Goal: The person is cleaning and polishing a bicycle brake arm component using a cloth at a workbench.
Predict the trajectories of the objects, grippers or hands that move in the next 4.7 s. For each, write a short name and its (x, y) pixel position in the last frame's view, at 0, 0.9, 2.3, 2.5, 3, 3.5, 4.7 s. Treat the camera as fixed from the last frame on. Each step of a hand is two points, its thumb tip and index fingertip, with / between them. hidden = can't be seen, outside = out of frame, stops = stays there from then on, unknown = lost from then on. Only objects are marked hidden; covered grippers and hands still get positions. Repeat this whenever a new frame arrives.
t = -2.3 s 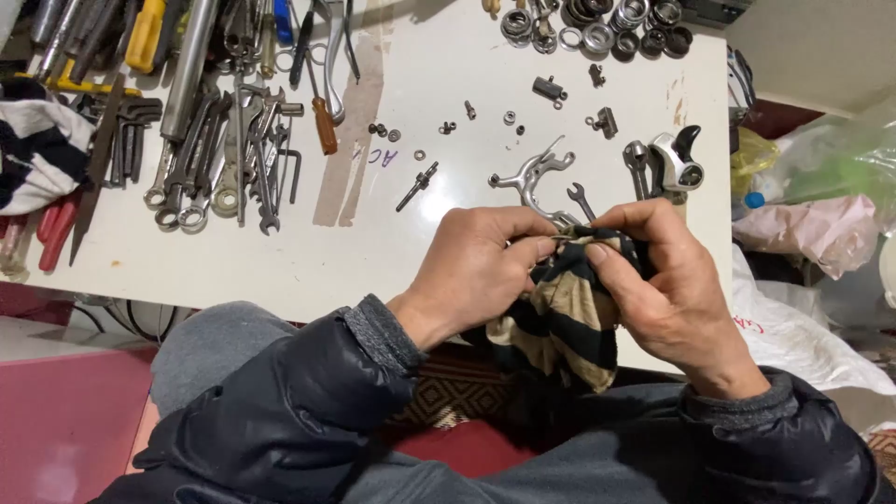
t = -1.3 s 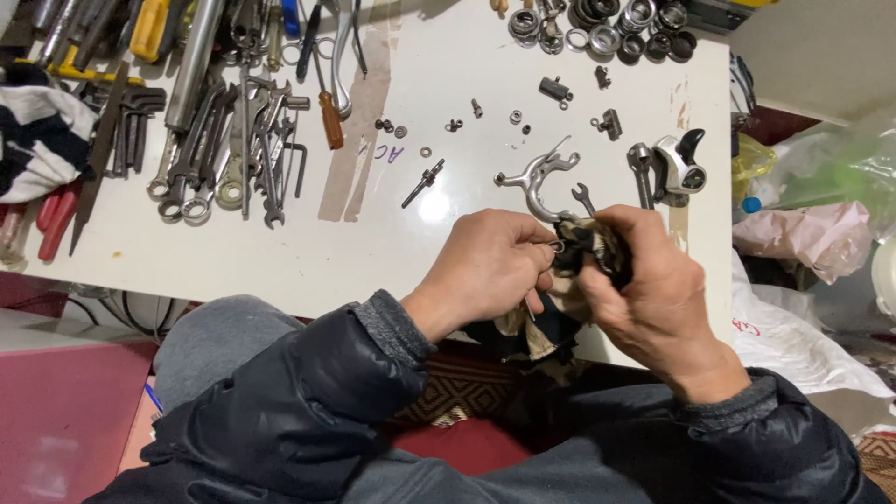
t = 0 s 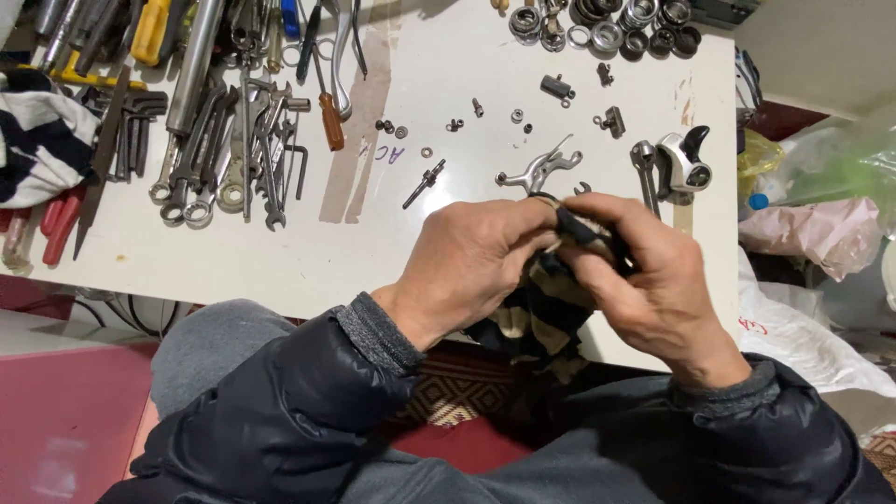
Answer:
black and tan striped cloth: (546, 291) (546, 302) (559, 255) (556, 261) (549, 262) (576, 255) (572, 266)
curved wire brake spring: hidden hidden (520, 185) (526, 157) (565, 174) (606, 191) (587, 191)
left hand: (555, 237)/(560, 238) (554, 246)/(556, 246) (503, 165)/(511, 182) (501, 166)/(514, 179) (543, 205)/(548, 213) (567, 234)/(565, 227) (559, 225)/(574, 197)
right hand: (579, 252)/(571, 205) (578, 260)/(562, 249) (652, 193)/(633, 171) (635, 187)/(618, 185) (578, 224)/(582, 175) (596, 207)/(597, 203) (605, 213)/(601, 200)

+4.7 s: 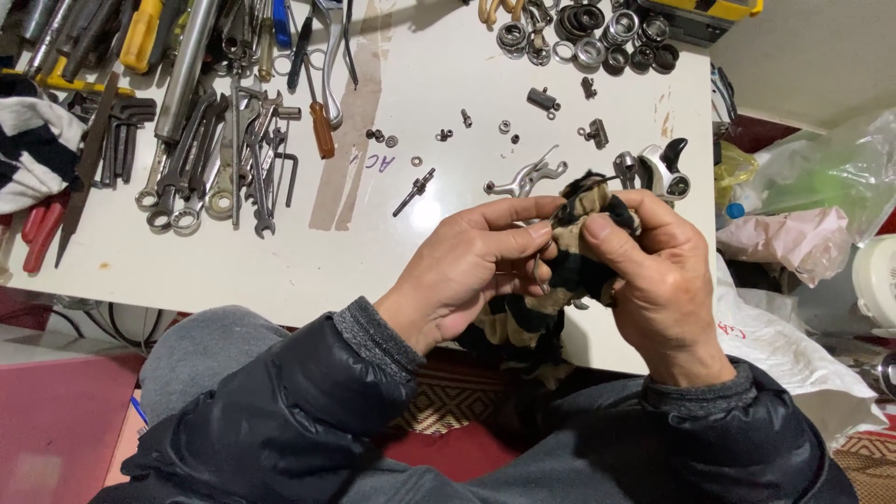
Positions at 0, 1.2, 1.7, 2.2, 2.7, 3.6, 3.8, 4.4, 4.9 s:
black and tan striped cloth: (560, 273) (562, 283) (566, 291) (545, 291) (543, 290) (536, 294) (527, 310) stops
curved wire brake spring: (574, 200) (562, 238) (584, 222) (566, 218) (561, 218) (549, 223) (546, 228) (553, 225) (555, 225)
left hand: (547, 233)/(562, 207) (553, 227)/(567, 236) (555, 242)/(572, 230) (534, 209)/(540, 250) (532, 212)/(541, 236) (521, 203)/(551, 212) (526, 206)/(555, 216) stops
right hand: (592, 222)/(587, 210) (585, 234)/(594, 227) (596, 228)/(599, 216) (561, 229)/(561, 213) (562, 226)/(568, 209) (573, 233)/(572, 219) (561, 226)/(549, 231) (580, 225)/(565, 218) (579, 221)/(568, 223)

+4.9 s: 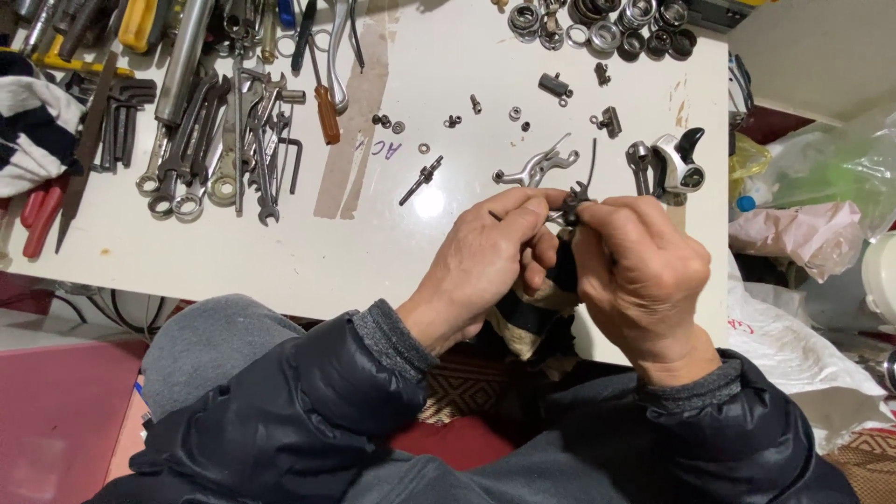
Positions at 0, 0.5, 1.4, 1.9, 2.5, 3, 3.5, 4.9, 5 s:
black and tan striped cloth: (543, 301) (538, 295) (540, 295) (582, 254) (567, 292) (562, 284) (558, 302) stops
curved wire brake spring: (570, 216) (568, 208) (563, 209) (568, 192) (573, 225) (567, 229) stops
left hand: (541, 203)/(573, 206) (538, 199)/(570, 204) (538, 203)/(564, 215) (540, 205)/(554, 178) (577, 249)/(582, 209) (547, 218)/(550, 241) (550, 228)/(548, 254) (546, 224)/(545, 251) (546, 218)/(541, 253)
right hand: (595, 212)/(584, 214) (570, 232)/(557, 213) (573, 221)/(556, 217) (663, 189)/(678, 173) (597, 228)/(597, 217) (621, 207)/(627, 197) (581, 251)/(567, 238) (581, 246)/(580, 254) (580, 247)/(579, 254)

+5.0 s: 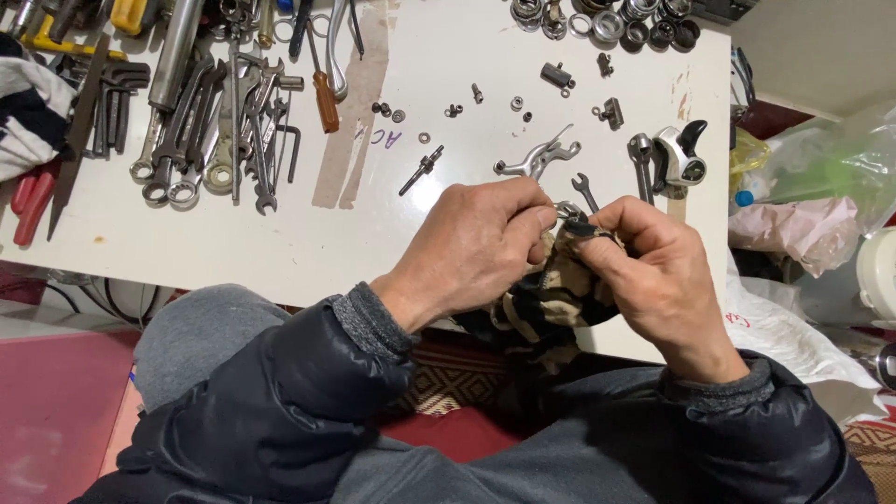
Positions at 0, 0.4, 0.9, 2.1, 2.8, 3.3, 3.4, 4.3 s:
black and tan striped cloth: (553, 294) (556, 268) (554, 271) (547, 295) (551, 292) (570, 276) stops
curved wire brake spring: (566, 217) (566, 218) hidden (571, 225) (581, 217) (588, 211) (588, 209) hidden
left hand: (549, 208)/(543, 243) (533, 193)/(534, 221) (548, 207)/(541, 238) (556, 217)/(548, 246) (561, 216)/(566, 228) (573, 207)/(586, 214) (570, 206)/(583, 211) (578, 218)/(588, 228)
right hand: (582, 238)/(581, 246) (641, 189)/(630, 212) (633, 252)/(591, 219) (574, 250)/(571, 261) (574, 243)/(564, 251) (606, 220)/(594, 232) (609, 213)/(596, 224) (613, 220)/(589, 228)

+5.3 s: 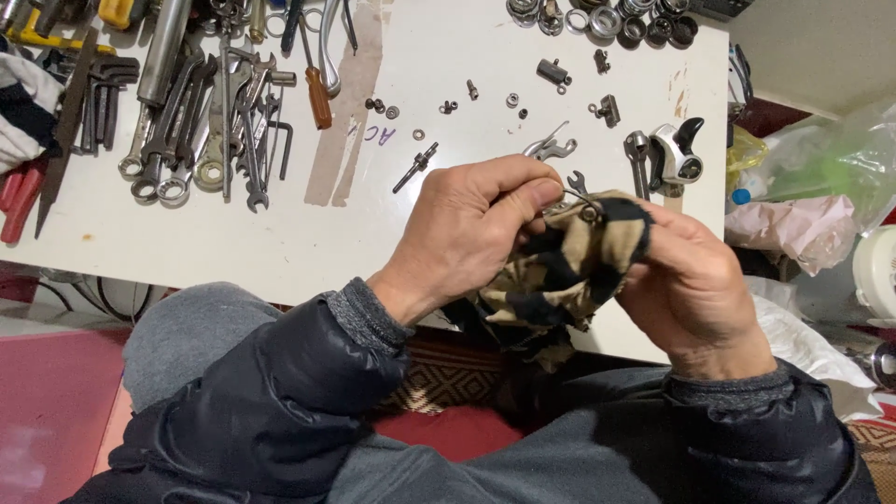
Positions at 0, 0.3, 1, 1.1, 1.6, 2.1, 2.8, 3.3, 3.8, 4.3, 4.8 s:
black and tan striped cloth: (567, 273) (570, 272) (572, 275) (573, 277) (555, 268) (558, 262) (554, 277) (581, 249) (568, 263) (572, 256) (531, 279)
curved wire brake spring: (587, 210) (582, 208) (585, 208) (585, 216) (576, 194) (571, 188) (581, 223) (588, 246) (585, 220) (584, 235) (587, 204)
left hand: (552, 188)/(567, 195) (561, 206)/(576, 199) (560, 203)/(578, 201) (563, 210)/(581, 218) (550, 187)/(564, 189) (556, 192)/(569, 179) (557, 209)/(569, 220) (563, 232)/(574, 236) (558, 202)/(566, 211) (561, 218)/(565, 224) (556, 190)/(564, 202)
right hand: (622, 222)/(579, 216) (618, 214)/(598, 220) (622, 235)/(605, 217) (617, 239)/(605, 218) (613, 243)/(588, 203) (607, 205)/(593, 191) (588, 229)/(563, 224) (678, 186)/(658, 163) (684, 184)/(629, 182) (664, 207)/(651, 177) (562, 254)/(549, 246)

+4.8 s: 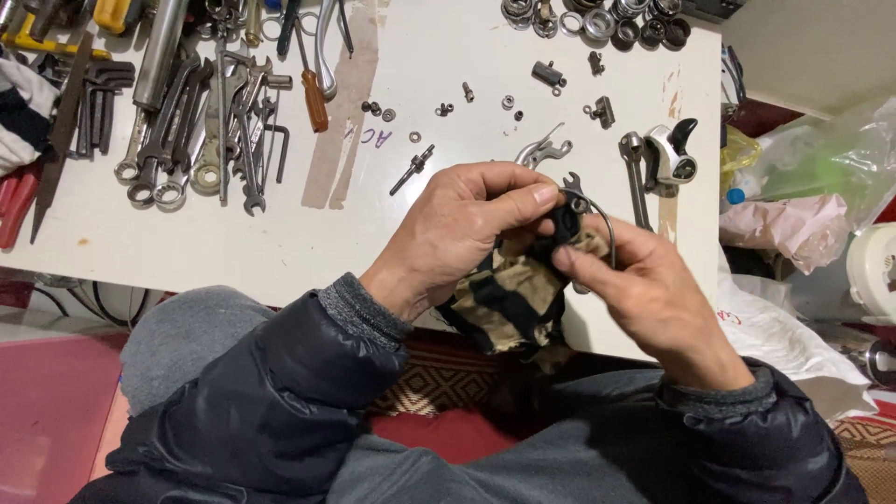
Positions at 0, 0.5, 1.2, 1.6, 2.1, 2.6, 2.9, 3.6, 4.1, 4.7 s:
black and tan striped cloth: (529, 280) (548, 265) (549, 291) (557, 296) (552, 289) (546, 291) (542, 291) (538, 284) (544, 285) (557, 284)
curved wire brake spring: (584, 206) (574, 217) (561, 231) (582, 232) (569, 219) (562, 219) (558, 219) (549, 218) hidden hidden
left hand: (553, 192)/(561, 204) (547, 200)/(562, 206) (556, 234)/(548, 248) (571, 233)/(580, 227) (559, 222)/(563, 233) (552, 225)/(553, 242) (553, 222)/(552, 243) (543, 202)/(545, 234) (543, 213)/(540, 249) (550, 224)/(559, 242)
right hand: (559, 256)/(546, 247) (653, 222)/(588, 189) (587, 224)/(581, 256) (613, 242)/(604, 247) (580, 246)/(592, 226) (576, 248)/(586, 233) (569, 246)/(581, 230) (578, 230)/(585, 205) (574, 227)/(589, 215) (583, 229)/(601, 218)

